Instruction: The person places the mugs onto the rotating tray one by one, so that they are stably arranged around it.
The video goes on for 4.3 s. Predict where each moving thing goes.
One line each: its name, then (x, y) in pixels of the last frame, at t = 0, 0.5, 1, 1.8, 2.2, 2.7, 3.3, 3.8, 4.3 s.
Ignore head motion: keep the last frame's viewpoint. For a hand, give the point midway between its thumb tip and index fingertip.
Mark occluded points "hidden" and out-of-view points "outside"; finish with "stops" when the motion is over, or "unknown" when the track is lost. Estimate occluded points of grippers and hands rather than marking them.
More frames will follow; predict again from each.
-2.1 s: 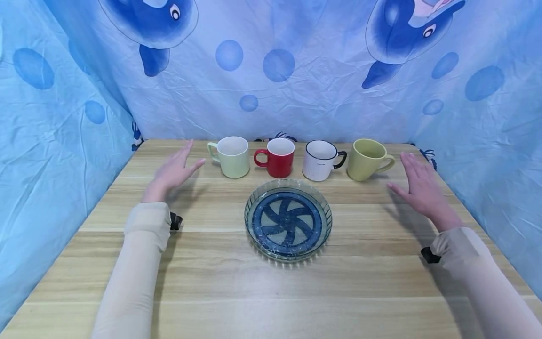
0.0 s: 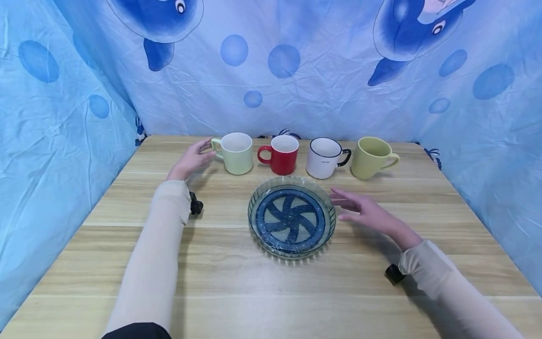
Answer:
pale green ribbed mug: (237, 153) (237, 153) (236, 155) (237, 154) (237, 155) (237, 155) (241, 154) (244, 150) (255, 152)
left hand: (207, 144) (205, 143) (206, 143) (208, 144) (206, 149) (209, 150) (211, 145) (212, 140) (222, 143)

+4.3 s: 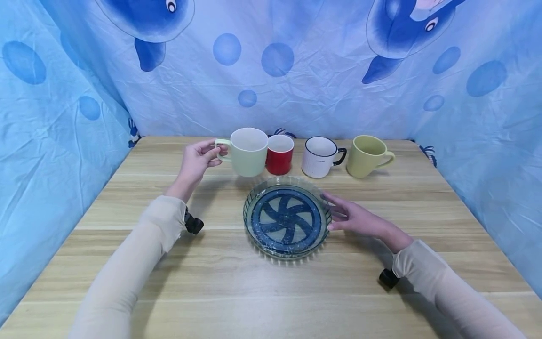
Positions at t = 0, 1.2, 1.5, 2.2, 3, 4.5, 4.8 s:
pale green ribbed mug: (249, 152) (280, 171) (281, 171) (283, 179) (281, 185) (288, 183) (290, 183)
left hand: (216, 143) (246, 163) (248, 165) (251, 169) (247, 179) (255, 176) (258, 175)

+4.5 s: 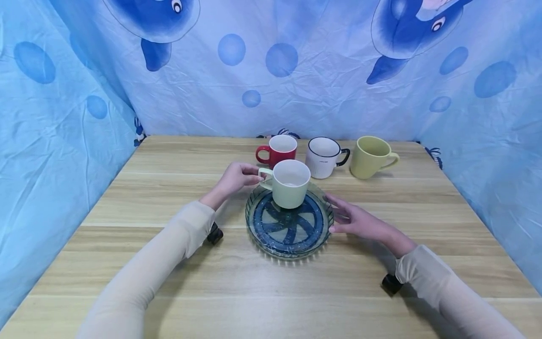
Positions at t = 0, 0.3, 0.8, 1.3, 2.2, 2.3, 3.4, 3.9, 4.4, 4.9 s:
left hand: (258, 176) (260, 174) (262, 172) (263, 170) (261, 172) (260, 170) (252, 147) (254, 147) (254, 151) (255, 153)

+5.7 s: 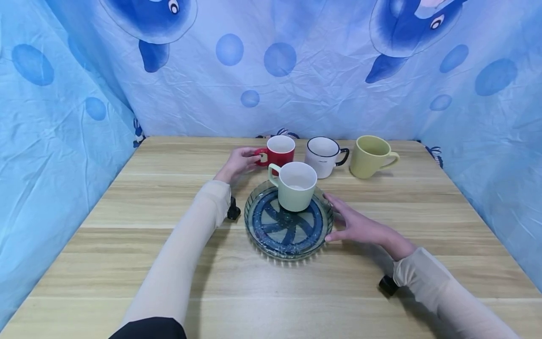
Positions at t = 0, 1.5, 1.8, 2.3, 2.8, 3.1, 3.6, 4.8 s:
red mug: (280, 152) (272, 150) (269, 152) (267, 156) (262, 157) (262, 161) (263, 168) (267, 188)
left hand: (256, 154) (247, 148) (243, 148) (240, 151) (233, 153) (232, 158) (232, 164) (237, 176)

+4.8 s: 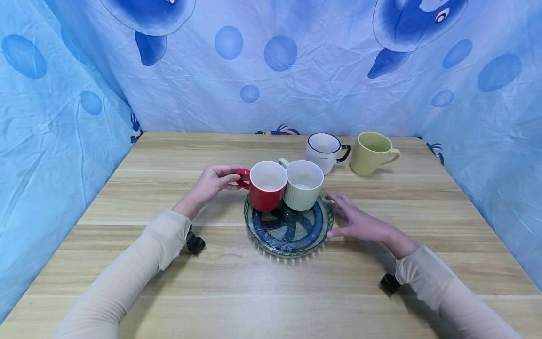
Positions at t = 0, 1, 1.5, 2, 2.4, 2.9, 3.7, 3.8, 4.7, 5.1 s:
red mug: (268, 186) (271, 193) (270, 194) (269, 194) (268, 194) (269, 192) (273, 195) (274, 196) (274, 193) (269, 201)
left hand: (237, 173) (239, 177) (241, 173) (250, 167) (254, 165) (258, 165) (272, 168) (272, 168) (272, 165) (261, 165)

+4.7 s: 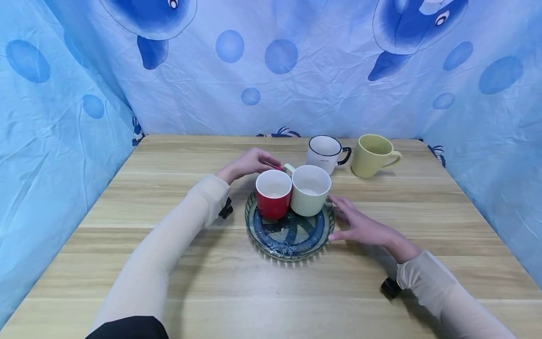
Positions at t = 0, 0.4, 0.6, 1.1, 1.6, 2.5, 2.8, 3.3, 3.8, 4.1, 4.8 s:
left hand: (273, 167) (261, 167) (255, 174) (253, 184) (250, 185) (249, 187) (247, 188) (242, 196) (239, 203) stops
right hand: (325, 216) (325, 215) (325, 216) (328, 212) (336, 190) (345, 167) (345, 161) stops

